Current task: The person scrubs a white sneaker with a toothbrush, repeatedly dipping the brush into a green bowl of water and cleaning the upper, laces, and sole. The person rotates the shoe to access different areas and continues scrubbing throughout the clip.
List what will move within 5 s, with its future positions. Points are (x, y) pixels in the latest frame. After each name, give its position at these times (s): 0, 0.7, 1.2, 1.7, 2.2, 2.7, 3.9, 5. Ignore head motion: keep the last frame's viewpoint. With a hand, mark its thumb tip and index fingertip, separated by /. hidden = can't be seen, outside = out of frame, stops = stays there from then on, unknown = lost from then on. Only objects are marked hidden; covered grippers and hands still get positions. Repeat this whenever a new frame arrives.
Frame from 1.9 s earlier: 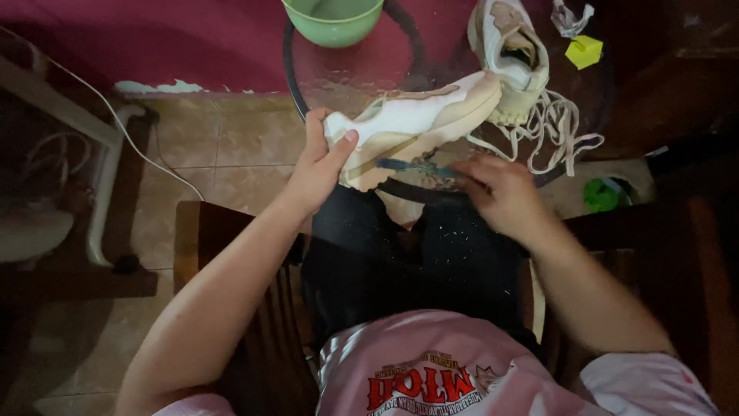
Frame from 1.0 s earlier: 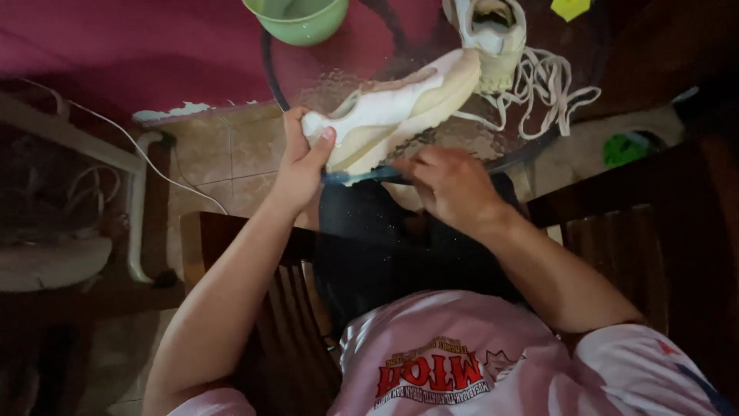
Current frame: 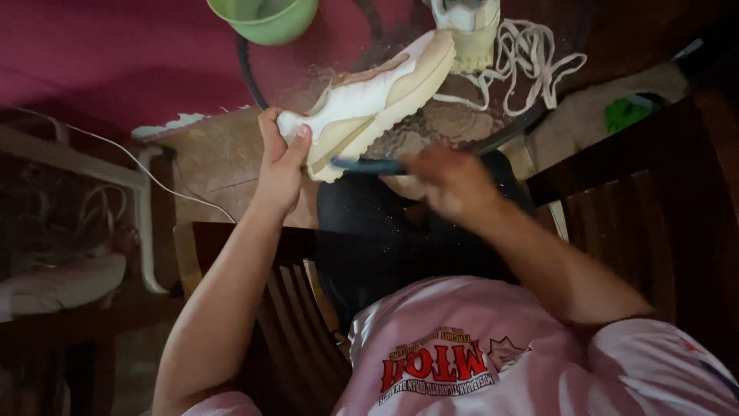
white and beige sneaker: (365, 105) (366, 110) (366, 113) (366, 122) stops
blue toothbrush: (372, 166) (365, 169) (399, 139) (407, 132) (421, 136) (445, 116) (483, 98) (500, 77)
right hand: (422, 179)/(410, 176) (415, 167)/(399, 160) (468, 131)/(437, 112) (475, 131)/(438, 113) (479, 115)/(460, 103) (487, 127)/(477, 104) (530, 94)/(526, 91) (545, 70)/(532, 57)

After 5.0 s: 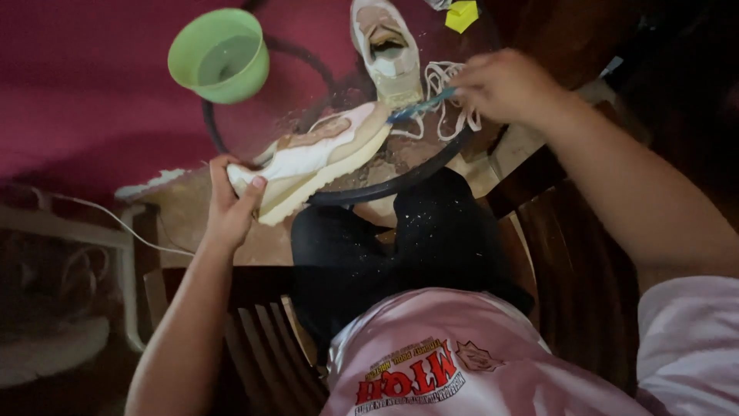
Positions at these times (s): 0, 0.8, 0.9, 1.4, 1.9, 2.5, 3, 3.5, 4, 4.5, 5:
white and beige sneaker: (312, 159) (312, 161) (311, 161) (315, 156) (314, 158) (304, 146) (308, 150) (310, 152) (313, 155) (316, 156) (319, 154)
blue toothbrush: (424, 105) (434, 105) (431, 104) (337, 196) (302, 198) (346, 181) (350, 181) (335, 197) (343, 194) (317, 209) (310, 205)
right hand: (458, 95)/(447, 86) (468, 93)/(456, 89) (470, 89)/(452, 91) (377, 179)/(368, 179) (341, 196)/(350, 200) (378, 202)/(371, 191) (377, 209)/(373, 199) (364, 226)/(359, 214) (371, 223)/(366, 213) (353, 222)/(347, 209) (337, 197)/(330, 189)

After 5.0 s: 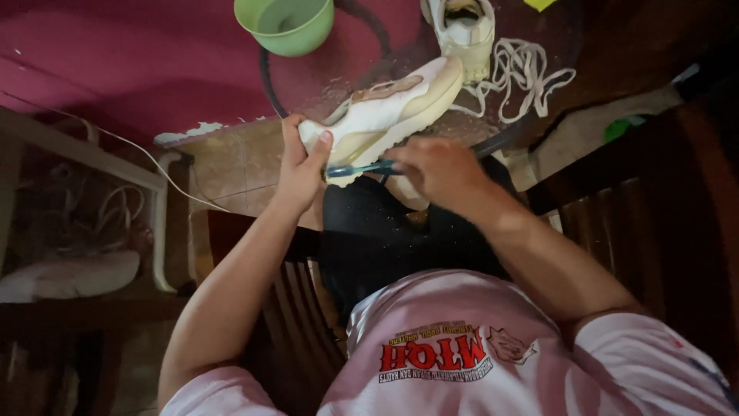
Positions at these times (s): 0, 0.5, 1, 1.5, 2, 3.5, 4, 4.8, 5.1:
blue toothbrush: (364, 169) (387, 155) (384, 154) (396, 145) (382, 162) (392, 170) (405, 154) (358, 172) (418, 135)
left hand: (322, 134)/(308, 123) (327, 136)/(312, 123) (333, 137)/(317, 124) (338, 138)/(319, 125) (334, 137)/(318, 125) (334, 132)/(316, 120) (333, 133)/(318, 120) (336, 136)/(318, 120) (324, 130)/(310, 116)
right hand: (394, 164)/(386, 156) (426, 149)/(416, 150) (425, 145)/(421, 147) (435, 139)/(428, 141) (419, 156)/(407, 151) (424, 168)/(419, 166) (432, 156)/(430, 150) (393, 165)/(384, 163) (455, 134)/(455, 141)

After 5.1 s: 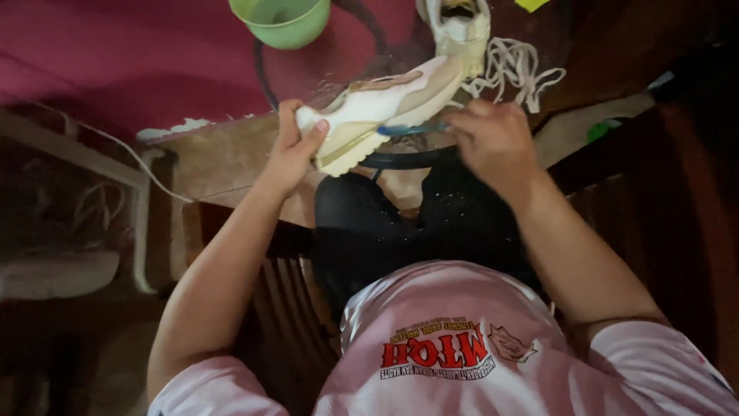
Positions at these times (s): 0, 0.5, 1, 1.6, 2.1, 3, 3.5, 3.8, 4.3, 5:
blue toothbrush: (413, 128) (382, 151) (378, 163) (386, 157) (429, 126) (406, 142) (407, 137) (393, 156) (418, 134) (422, 131)
right hand: (450, 127)/(450, 134) (419, 147)/(421, 150) (415, 176)/(408, 170) (423, 170)/(419, 163) (454, 147)/(455, 139) (447, 130)/(440, 130) (442, 149)/(439, 147) (432, 151)/(423, 151) (472, 137)/(467, 129) (465, 142)/(451, 135)

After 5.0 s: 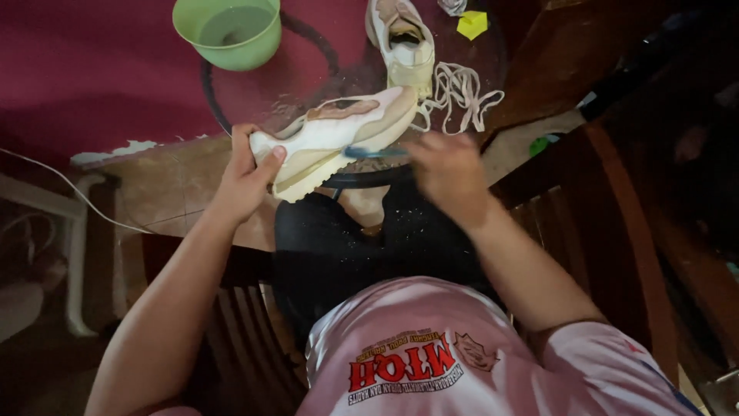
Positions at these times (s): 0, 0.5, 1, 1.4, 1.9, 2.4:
blue toothbrush: (376, 153) (377, 151) (365, 160) (383, 146) (384, 144) (394, 137)
right hand: (419, 162)/(405, 156) (416, 147)/(411, 147) (396, 143)/(397, 150) (420, 143)/(414, 144) (419, 137)/(403, 133) (424, 130)/(413, 120)

